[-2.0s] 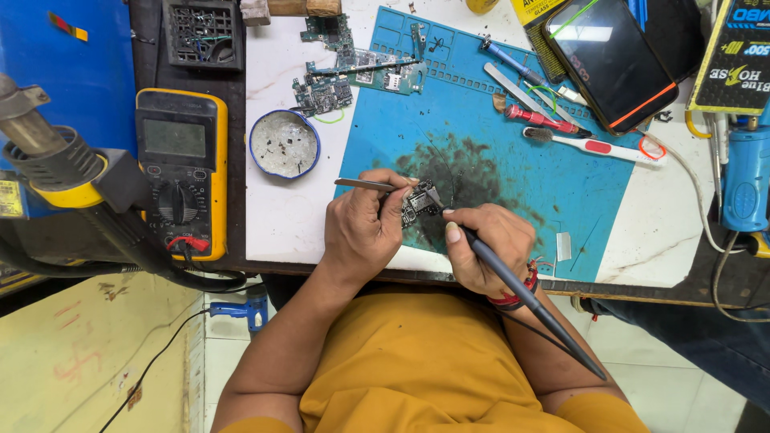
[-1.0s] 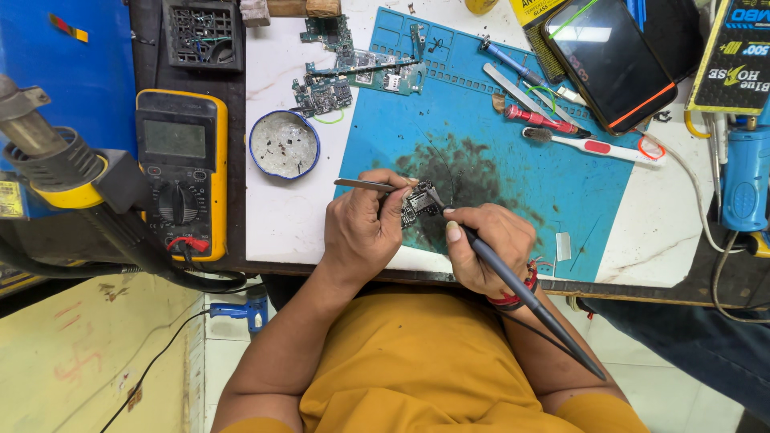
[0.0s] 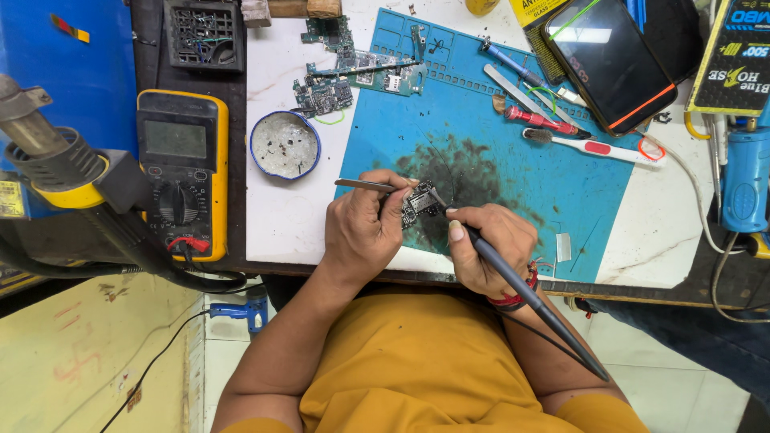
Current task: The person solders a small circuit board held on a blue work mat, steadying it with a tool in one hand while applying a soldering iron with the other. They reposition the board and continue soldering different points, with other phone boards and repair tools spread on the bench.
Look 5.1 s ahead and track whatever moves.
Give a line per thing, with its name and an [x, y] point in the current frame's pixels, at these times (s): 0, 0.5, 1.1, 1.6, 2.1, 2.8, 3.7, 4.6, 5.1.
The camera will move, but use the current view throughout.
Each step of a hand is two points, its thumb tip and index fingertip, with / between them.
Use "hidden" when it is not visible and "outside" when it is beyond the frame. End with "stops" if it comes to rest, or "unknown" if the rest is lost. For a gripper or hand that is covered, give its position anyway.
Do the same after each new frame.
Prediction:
dark grey soldering iron: [517, 280] [513, 280] [511, 282] [511, 280] [459, 237] [474, 239] [525, 271] stops
right hand: [457, 219]/[456, 214] [451, 222]/[452, 217] [451, 223]/[451, 214] [453, 222]/[450, 216] [443, 213]/[442, 185] [442, 211]/[477, 176] [454, 214]/[460, 213] stops

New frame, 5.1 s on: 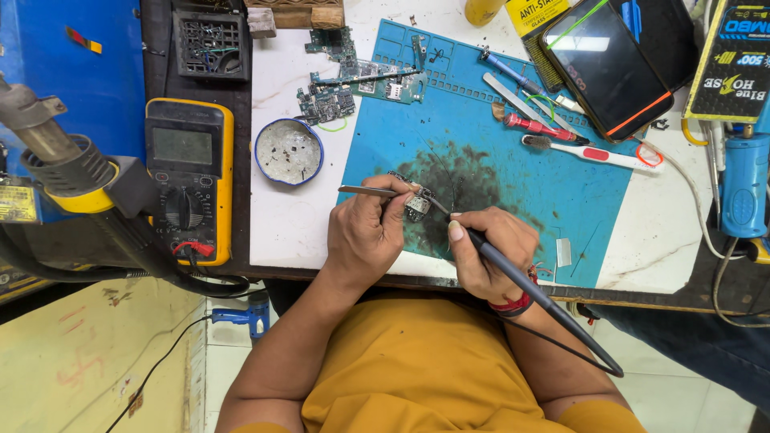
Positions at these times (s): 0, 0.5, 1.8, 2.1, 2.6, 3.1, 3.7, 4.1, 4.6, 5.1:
dark grey soldering iron: [523, 279] [522, 280] [521, 280] [520, 280] [518, 280] [516, 280] [518, 281] [521, 281] [520, 281] [466, 250]
metal tweezers: [378, 192] [375, 193] [376, 193] [376, 192] [377, 190] [377, 191] [376, 190] [376, 190] [375, 189] [353, 192]
left hand: [408, 192]/[401, 186] [406, 191]/[399, 185] [408, 190]/[400, 187] [406, 190]/[399, 186] [406, 190]/[398, 186] [406, 190]/[399, 184] [405, 190]/[398, 184] [406, 189]/[398, 185] [407, 189]/[398, 183] [393, 189]/[384, 179]
right hand: [455, 220]/[459, 220] [453, 220]/[457, 219] [452, 221]/[456, 219] [450, 221]/[455, 217] [449, 222]/[454, 218] [449, 221]/[454, 217] [450, 221]/[454, 218] [454, 220]/[458, 219] [452, 221]/[456, 219] [434, 218]/[440, 192]

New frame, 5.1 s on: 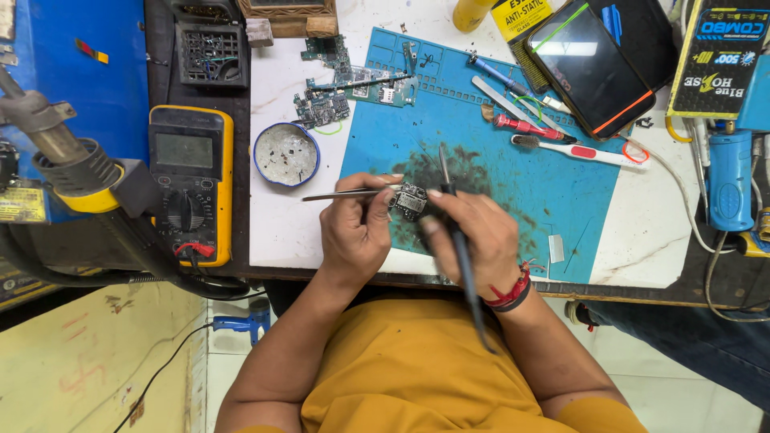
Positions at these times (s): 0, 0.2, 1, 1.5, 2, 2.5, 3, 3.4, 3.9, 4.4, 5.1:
dark grey soldering iron: [461, 248] [440, 239] [516, 289] [510, 290] stops
metal tweezers: [350, 194] [325, 202] [365, 191] [377, 193] stops
left hand: [389, 191]/[379, 181] [369, 192]/[355, 182] [400, 193]/[394, 188] [409, 196]/[401, 189] stops
right hand: [429, 218]/[434, 192] [417, 224]/[419, 189] [455, 232]/[459, 227] [447, 232]/[453, 231] stops

